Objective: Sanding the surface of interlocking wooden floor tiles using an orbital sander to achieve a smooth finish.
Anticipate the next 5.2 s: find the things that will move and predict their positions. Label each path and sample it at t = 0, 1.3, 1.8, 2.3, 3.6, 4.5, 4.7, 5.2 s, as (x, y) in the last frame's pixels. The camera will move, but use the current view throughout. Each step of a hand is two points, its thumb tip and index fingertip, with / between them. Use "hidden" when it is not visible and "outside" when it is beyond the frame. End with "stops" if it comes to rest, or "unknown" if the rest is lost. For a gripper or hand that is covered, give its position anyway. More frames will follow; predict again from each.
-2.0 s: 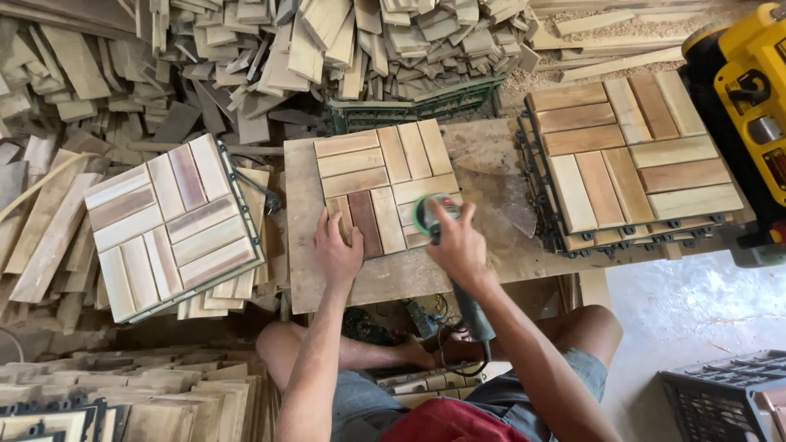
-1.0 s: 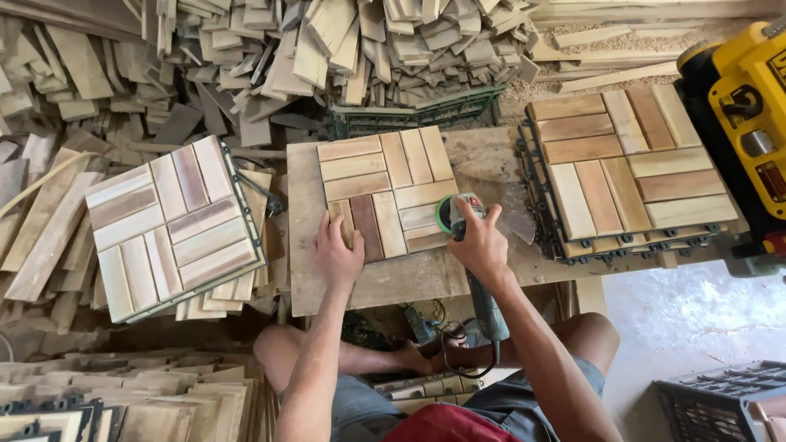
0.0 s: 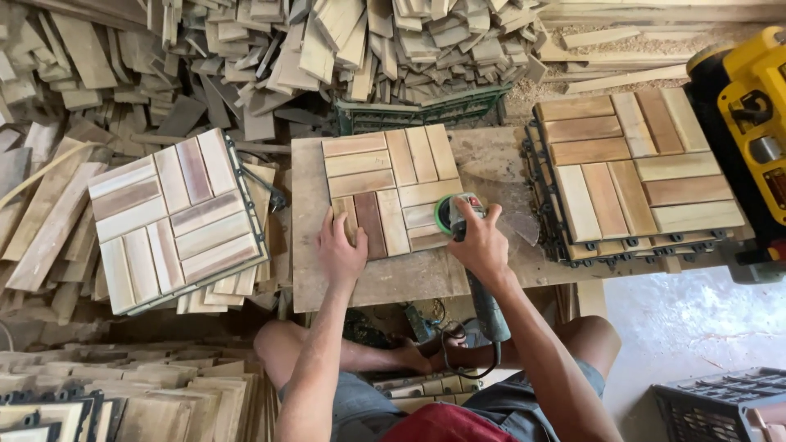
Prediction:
gray power sander with green pad: (476, 270) (466, 267) (450, 273) (485, 267) (488, 269) (475, 270) (488, 268) (461, 274)
right hand: (457, 244)/(458, 203) (446, 244)/(447, 203) (423, 250)/(422, 208) (463, 241)/(467, 201) (466, 242)/(471, 203) (454, 245)/(455, 206) (466, 241)/(470, 202) (437, 251)/(436, 208)

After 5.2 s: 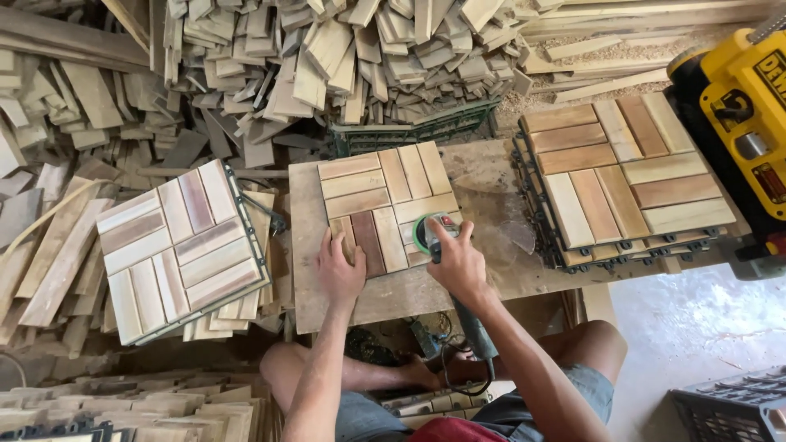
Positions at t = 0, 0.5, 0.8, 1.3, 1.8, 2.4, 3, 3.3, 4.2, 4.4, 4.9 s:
gray power sander with green pad: (459, 286) (482, 280) (470, 284) (463, 283) (472, 283) (475, 281) (455, 288) (469, 283) (459, 288) (476, 284) (467, 289)
right hand: (435, 265)/(431, 223) (459, 255)/(460, 216) (445, 260)/(444, 222) (440, 260)/(436, 221) (451, 259)/(451, 221) (454, 258)/(453, 220) (432, 267)/(427, 227) (446, 262)/(445, 223) (435, 267)/(430, 225) (452, 262)/(450, 223) (443, 268)/(442, 228)

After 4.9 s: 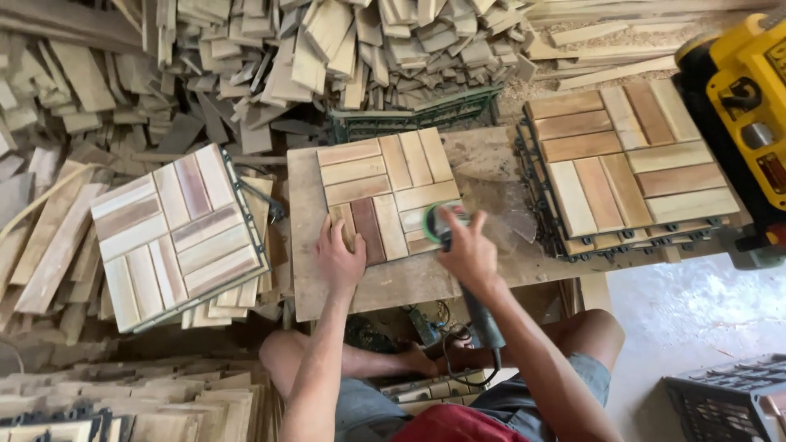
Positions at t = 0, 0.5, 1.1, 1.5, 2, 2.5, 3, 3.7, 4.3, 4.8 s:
gray power sander with green pad: (467, 276) (454, 280) (497, 269) (501, 279) (437, 301) (490, 286) (458, 282) (470, 266) (433, 268) (438, 263)
left hand: (358, 236)/(344, 220) (358, 234)/(342, 218) (357, 235)/(344, 219) (357, 236)/(344, 220) (356, 239)/(340, 225) (356, 241)/(341, 227) (450, 293)/(427, 265) (502, 298)/(490, 290) (466, 302)/(450, 299) (470, 300)/(455, 298)
right hand: (443, 254)/(443, 215) (430, 258)/(426, 218) (475, 248)/(477, 207) (477, 255)/(481, 214) (412, 287)/(401, 242) (468, 262)/(468, 224) (437, 259)/(435, 219) (446, 257)/(474, 200) (475, 270)/(490, 233) (516, 211)/(521, 172)

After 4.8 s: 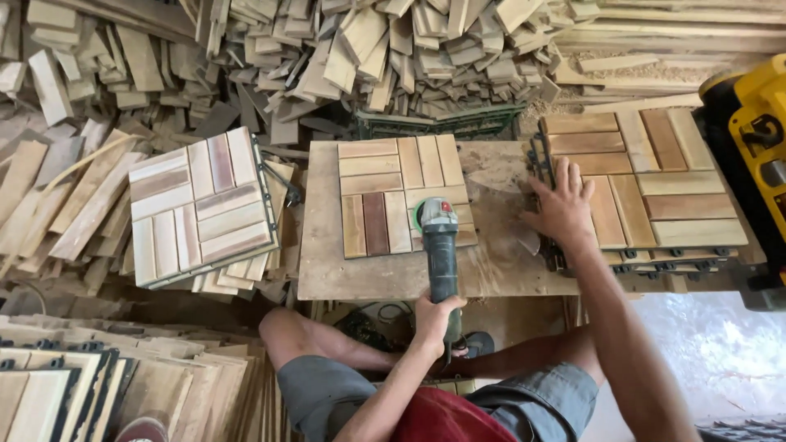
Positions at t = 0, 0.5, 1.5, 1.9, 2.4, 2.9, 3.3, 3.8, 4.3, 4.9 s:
gray power sander with green pad: (441, 259) (465, 255) (445, 256) (446, 254) (445, 250) (469, 245) (453, 245) (457, 236) (443, 236) (476, 231)
left hand: (468, 298)/(454, 295) (489, 293)/(474, 290) (472, 291)/(459, 291) (474, 292)/(459, 287) (473, 286)/(458, 284) (498, 278)/(484, 276) (484, 279)/(468, 277) (487, 267)/(472, 264) (474, 264)/(457, 265) (509, 261)/(493, 261)
right hand: (523, 219)/(532, 182) (538, 206)/(542, 176) (537, 203)/(533, 172) (538, 204)/(534, 176) (538, 203)/(536, 175) stops

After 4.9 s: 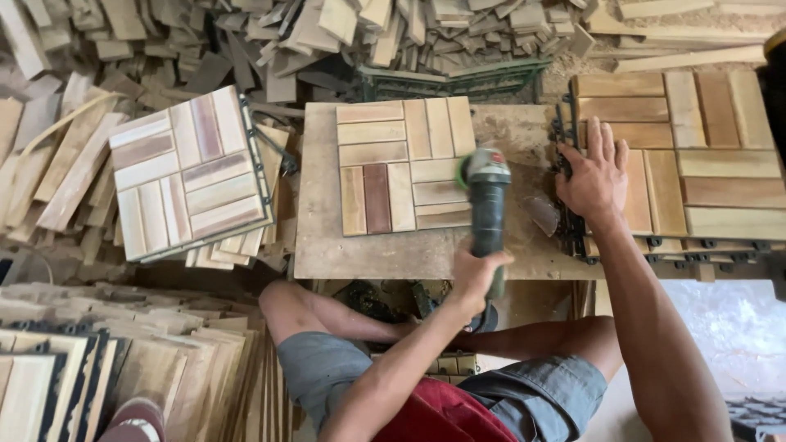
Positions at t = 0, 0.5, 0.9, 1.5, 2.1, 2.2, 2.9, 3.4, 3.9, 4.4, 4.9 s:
gray power sander with green pad: (488, 215) (433, 204) (456, 206) (487, 204) (436, 200) (445, 201) (463, 204) (443, 199) (489, 202) (474, 203) (445, 199)
left hand: (522, 252)/(505, 249) (467, 236)/(450, 237) (487, 241)/(468, 241) (516, 239)/(499, 242) (470, 231)/(455, 233) (481, 234)/(463, 235) (494, 239)/(476, 238) (479, 232)/(460, 234) (518, 237)/(498, 235) (502, 235)/(488, 236) (483, 231)/(468, 232)

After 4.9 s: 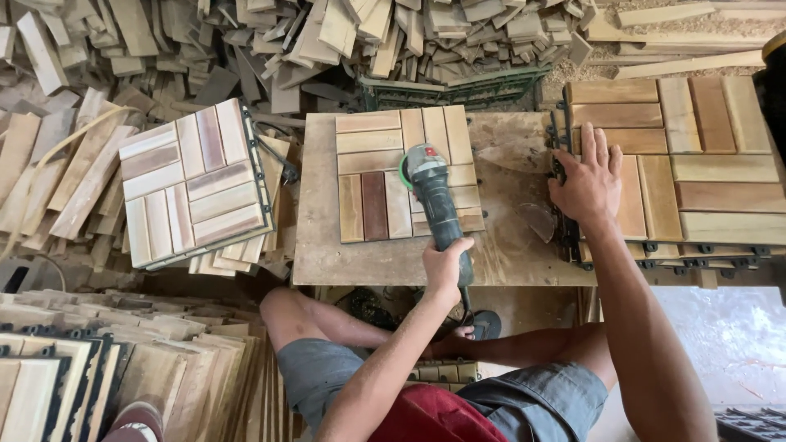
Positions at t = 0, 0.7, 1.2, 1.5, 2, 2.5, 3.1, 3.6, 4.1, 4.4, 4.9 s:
gray power sander with green pad: (438, 206) (491, 216) (422, 200) (439, 203) (477, 210) (424, 201) (483, 217) (438, 214) (460, 217) (485, 225) (420, 215)
left hand: (476, 237)/(461, 239) (519, 254)/(502, 256) (455, 234)/(441, 234) (471, 239)/(458, 238) (509, 246)/(492, 247) (457, 230)/(442, 232) (513, 252)/(496, 253) (470, 248)/(454, 251) (491, 250)/(473, 251) (512, 265)/(496, 264) (455, 247)/(440, 247)

